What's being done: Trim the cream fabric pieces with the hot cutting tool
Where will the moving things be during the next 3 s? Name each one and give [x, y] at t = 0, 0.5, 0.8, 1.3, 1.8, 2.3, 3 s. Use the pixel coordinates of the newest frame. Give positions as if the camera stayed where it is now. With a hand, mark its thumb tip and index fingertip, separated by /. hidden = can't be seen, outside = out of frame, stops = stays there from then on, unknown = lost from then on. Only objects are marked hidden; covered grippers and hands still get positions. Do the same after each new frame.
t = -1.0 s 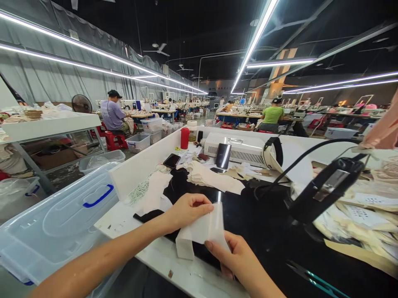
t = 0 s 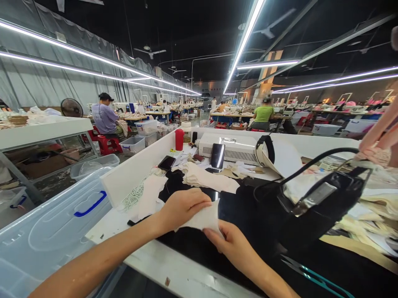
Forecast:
white fabric piece with glossy film: [200, 219] [205, 223] [204, 226] [197, 232] stops
left hand: [207, 202]/[207, 209] [216, 249]/[213, 244] [212, 247]/[211, 246] [195, 243]/[190, 243] [207, 248]/[208, 247] [207, 251]/[209, 249] [205, 255]/[208, 253]
right hand: [204, 228]/[212, 240] [235, 210]/[222, 202] [235, 221]/[215, 216] [231, 217]/[221, 211] [226, 211]/[217, 207] [225, 214]/[222, 219] [228, 220]/[227, 227]

